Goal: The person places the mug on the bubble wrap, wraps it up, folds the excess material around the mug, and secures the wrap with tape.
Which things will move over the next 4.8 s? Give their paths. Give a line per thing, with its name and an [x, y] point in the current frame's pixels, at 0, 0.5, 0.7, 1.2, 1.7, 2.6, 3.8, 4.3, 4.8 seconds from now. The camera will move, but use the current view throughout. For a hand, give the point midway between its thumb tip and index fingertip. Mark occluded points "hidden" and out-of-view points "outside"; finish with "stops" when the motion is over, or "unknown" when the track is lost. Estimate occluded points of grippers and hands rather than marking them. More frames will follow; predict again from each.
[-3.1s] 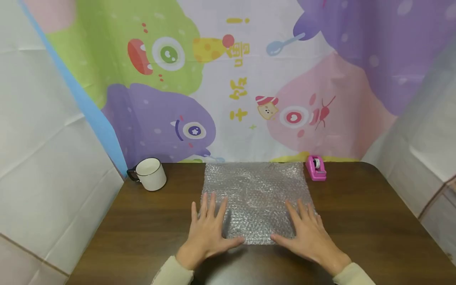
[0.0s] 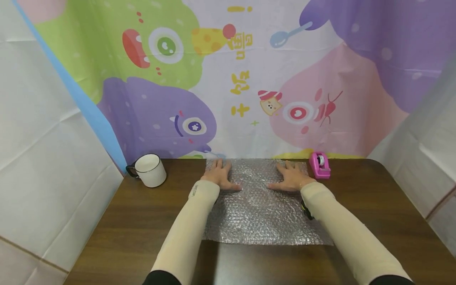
bubble wrap sheet: [259, 199] [259, 200] [259, 200] [258, 202] [259, 205] [259, 209] [259, 220] [258, 225] [257, 227]

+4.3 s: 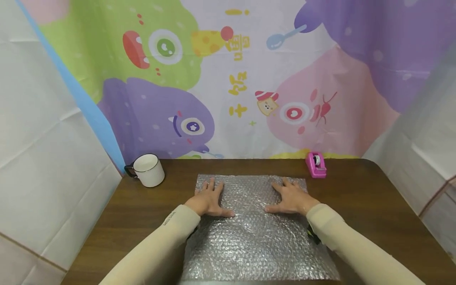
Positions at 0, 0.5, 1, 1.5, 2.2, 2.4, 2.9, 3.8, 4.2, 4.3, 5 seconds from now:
right hand: [265, 193] [265, 194] [273, 188] [278, 189] stops

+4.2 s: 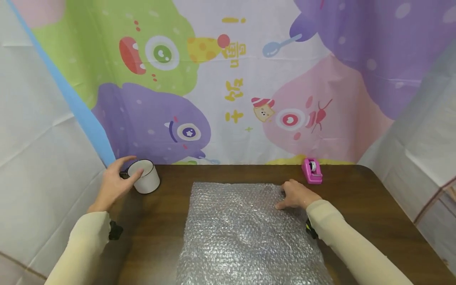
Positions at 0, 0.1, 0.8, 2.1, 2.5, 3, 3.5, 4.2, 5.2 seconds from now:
white mug with black handle: [145, 177] [145, 177] [145, 177] [143, 178] [145, 178] [155, 180] [171, 180] [196, 189] [234, 207]
left hand: [142, 162] [138, 160] [126, 162] [129, 180] [131, 181] [139, 183] [153, 183] [176, 190] [209, 203]

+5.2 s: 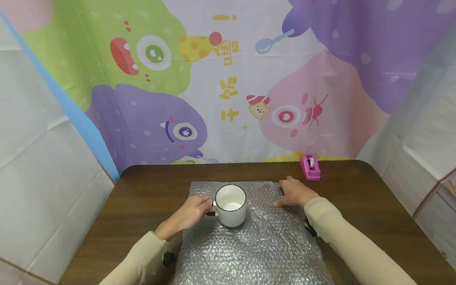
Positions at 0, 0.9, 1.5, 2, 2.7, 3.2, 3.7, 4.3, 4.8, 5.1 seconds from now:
white mug with black handle: [231, 206] [246, 216] stops
left hand: [207, 203] [221, 213] [222, 213] [222, 214] [221, 202] [214, 192] [204, 174] [205, 169] [202, 172] [202, 175]

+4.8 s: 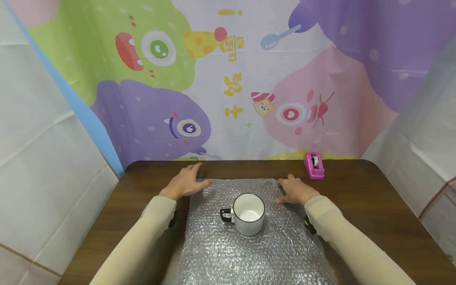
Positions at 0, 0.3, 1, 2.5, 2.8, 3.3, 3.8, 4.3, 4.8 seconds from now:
left hand: [206, 169] [205, 172] [200, 175] [202, 169] [204, 168] [209, 166] [213, 167] [216, 168] [219, 169]

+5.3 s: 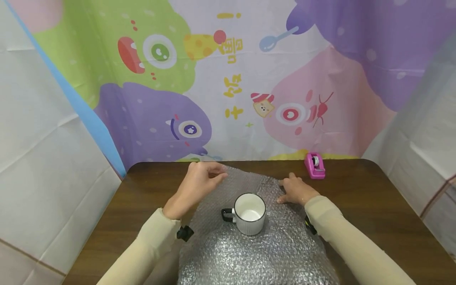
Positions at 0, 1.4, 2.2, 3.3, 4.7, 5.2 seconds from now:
left hand: [226, 172] [242, 184] [258, 204] [243, 210] [236, 215] [232, 214]

